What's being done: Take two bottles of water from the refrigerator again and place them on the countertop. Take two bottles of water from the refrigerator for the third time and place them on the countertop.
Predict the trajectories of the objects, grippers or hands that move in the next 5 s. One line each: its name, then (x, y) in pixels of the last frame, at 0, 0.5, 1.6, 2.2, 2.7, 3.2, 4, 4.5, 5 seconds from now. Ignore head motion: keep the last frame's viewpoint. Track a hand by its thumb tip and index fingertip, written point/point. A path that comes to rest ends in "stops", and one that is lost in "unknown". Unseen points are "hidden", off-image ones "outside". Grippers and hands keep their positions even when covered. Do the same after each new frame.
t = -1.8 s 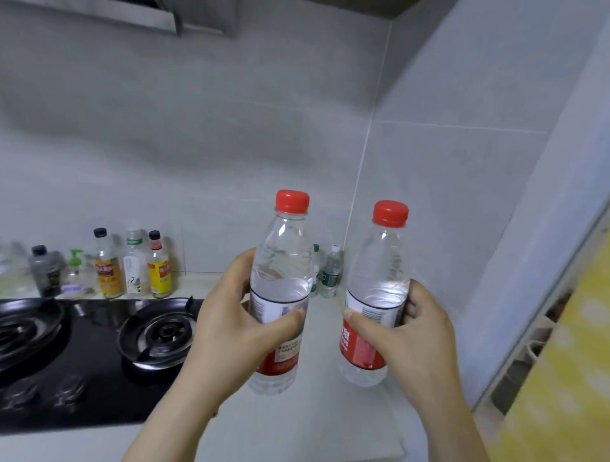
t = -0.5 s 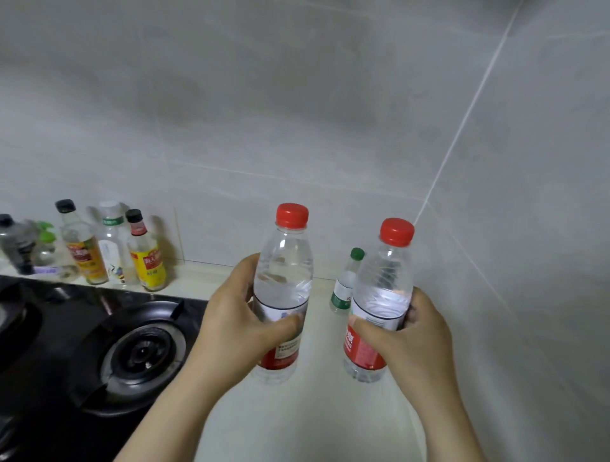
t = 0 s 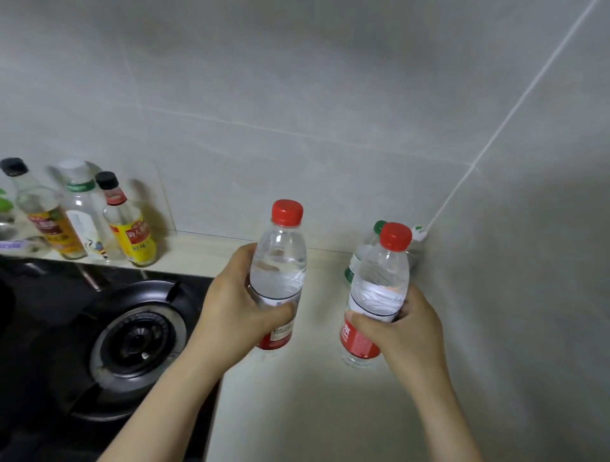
red-capped water bottle: (278, 278) (265, 282) (258, 290) (263, 289) (284, 271) (301, 252) stops
red-capped water bottle: (376, 293) (346, 287) (335, 253) stops
left hand: (294, 307)/(280, 255) (279, 304)/(266, 263) (274, 304)/(261, 276) (278, 305)/(265, 276) (295, 286)/(284, 261) (311, 261)/(297, 240) (309, 261)/(294, 235) (278, 293)/(281, 263) (218, 311)/(221, 264)
right hand: (352, 320)/(370, 290) (326, 303)/(342, 278) (320, 260)/(338, 249) (323, 261)/(339, 253) (336, 312)/(344, 295) (344, 339)/(351, 316) (347, 334)/(353, 312) (337, 311)/(343, 283) (282, 296)/(278, 263)

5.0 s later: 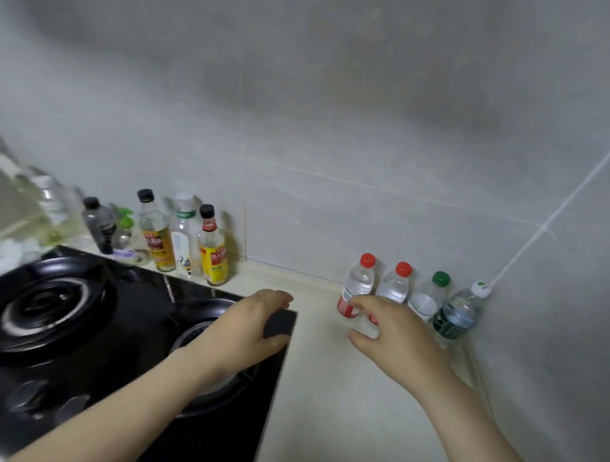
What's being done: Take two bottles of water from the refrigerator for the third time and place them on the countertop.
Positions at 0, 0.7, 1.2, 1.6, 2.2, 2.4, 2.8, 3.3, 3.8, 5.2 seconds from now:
left hand: (289, 332)/(295, 291) outside unknown
right hand: (347, 328)/(345, 298) outside/(73, 407) unknown

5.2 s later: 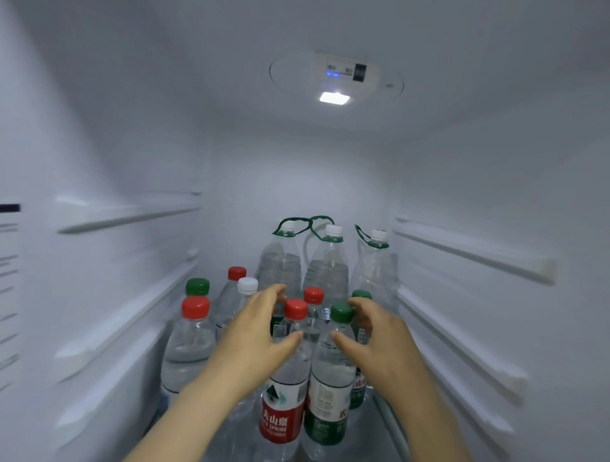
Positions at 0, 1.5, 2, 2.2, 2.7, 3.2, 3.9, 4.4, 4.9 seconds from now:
red-capped water bottle: (286, 379) (265, 416) outside outside hidden hidden hidden hidden hidden
green-capped water bottle: (331, 379) (361, 412) outside outside hidden hidden hidden hidden hidden
left hand: (306, 329)/(288, 277) (299, 414)/(269, 331) outside/(293, 380) outside/(350, 395) unknown
right hand: (329, 332)/(342, 294) (332, 413)/(370, 347) outside/(453, 419) outside unknown

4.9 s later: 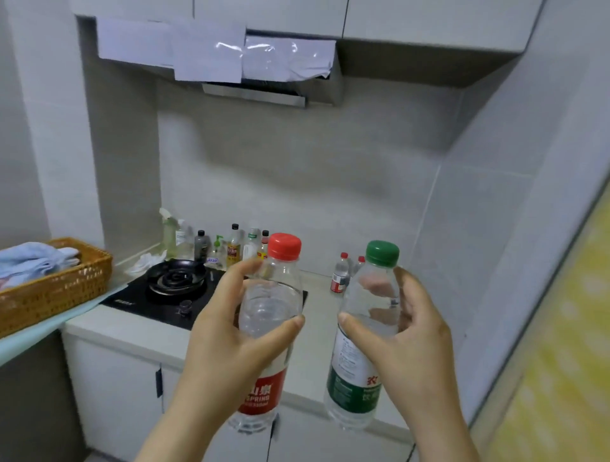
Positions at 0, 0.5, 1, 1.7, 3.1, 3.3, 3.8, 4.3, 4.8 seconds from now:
red-capped water bottle: (269, 329) (338, 312) (336, 284) (375, 259) (363, 257) (362, 265) (360, 275) (361, 278) (364, 280)
green-capped water bottle: (364, 335) (427, 357) (424, 341) (426, 293) (402, 287) (401, 292) (398, 303) stops
left hand: (300, 329)/(273, 269) (365, 321)/(348, 267) (358, 290)/(347, 249) (390, 262)/(379, 234) (370, 261)/(367, 245) (368, 270)/(366, 255) (367, 282)/(365, 265) (369, 285)/(367, 268) (370, 286)/(369, 270)
right hand: (339, 320)/(370, 270) (398, 326)/(438, 286) (388, 303)/(425, 272) (410, 266)/(431, 246) (386, 263)/(397, 256) (386, 270)/(396, 263) (385, 282)/(393, 277) (387, 286)/(397, 280) (391, 291)/(399, 281)

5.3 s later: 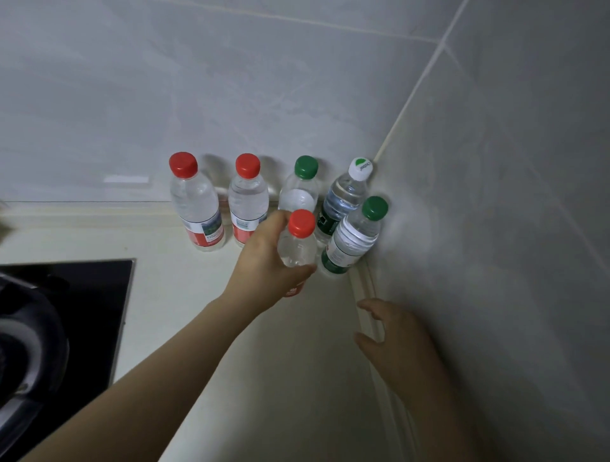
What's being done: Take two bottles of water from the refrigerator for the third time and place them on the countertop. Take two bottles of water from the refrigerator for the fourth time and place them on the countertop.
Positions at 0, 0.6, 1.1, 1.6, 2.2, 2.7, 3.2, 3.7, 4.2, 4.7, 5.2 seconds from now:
red-capped water bottle: (297, 250) (316, 235) (315, 233) (303, 255) (303, 255) hidden hidden hidden hidden hidden hidden
left hand: (317, 267)/(304, 224) (334, 249)/(318, 210) (325, 253)/(301, 204) (232, 334)/(223, 275) unknown
right hand: (355, 334)/(355, 298) (357, 341)/(357, 304) (356, 339)/(357, 302) (314, 345)/(309, 296) unknown

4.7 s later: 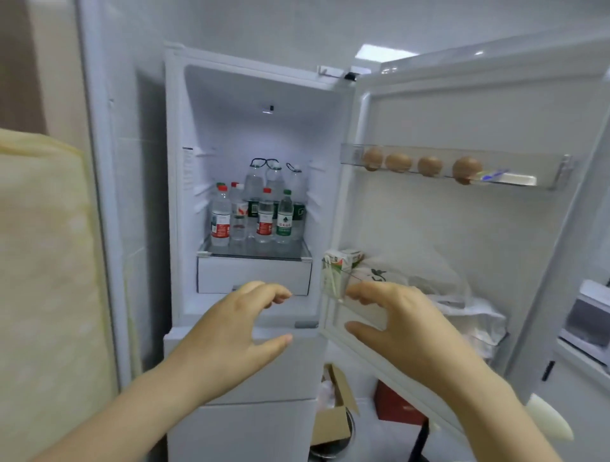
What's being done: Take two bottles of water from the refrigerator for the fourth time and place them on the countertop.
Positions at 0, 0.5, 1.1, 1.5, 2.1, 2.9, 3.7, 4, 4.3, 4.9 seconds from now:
red-capped water bottle: (221, 216) (221, 216) (221, 216) (221, 216) (221, 216) (221, 216) (224, 220) (224, 222) (230, 226) (239, 226)
left hand: (295, 332)/(298, 294) (229, 279)/(233, 252) (243, 245)/(244, 226) (237, 228)/(236, 211) (234, 206)/(230, 190) (238, 199)/(228, 180) (235, 205)/(221, 181) (235, 213)/(222, 191) (236, 226)/(227, 216) (244, 223)/(232, 211)
right hand: (345, 320)/(339, 282) (265, 272)/(267, 247) (265, 236)/(265, 220) (259, 227)/(258, 216) (254, 214)/(254, 208) (258, 197)/(261, 180) (255, 210)/(263, 193) (254, 220)/(263, 206) stops

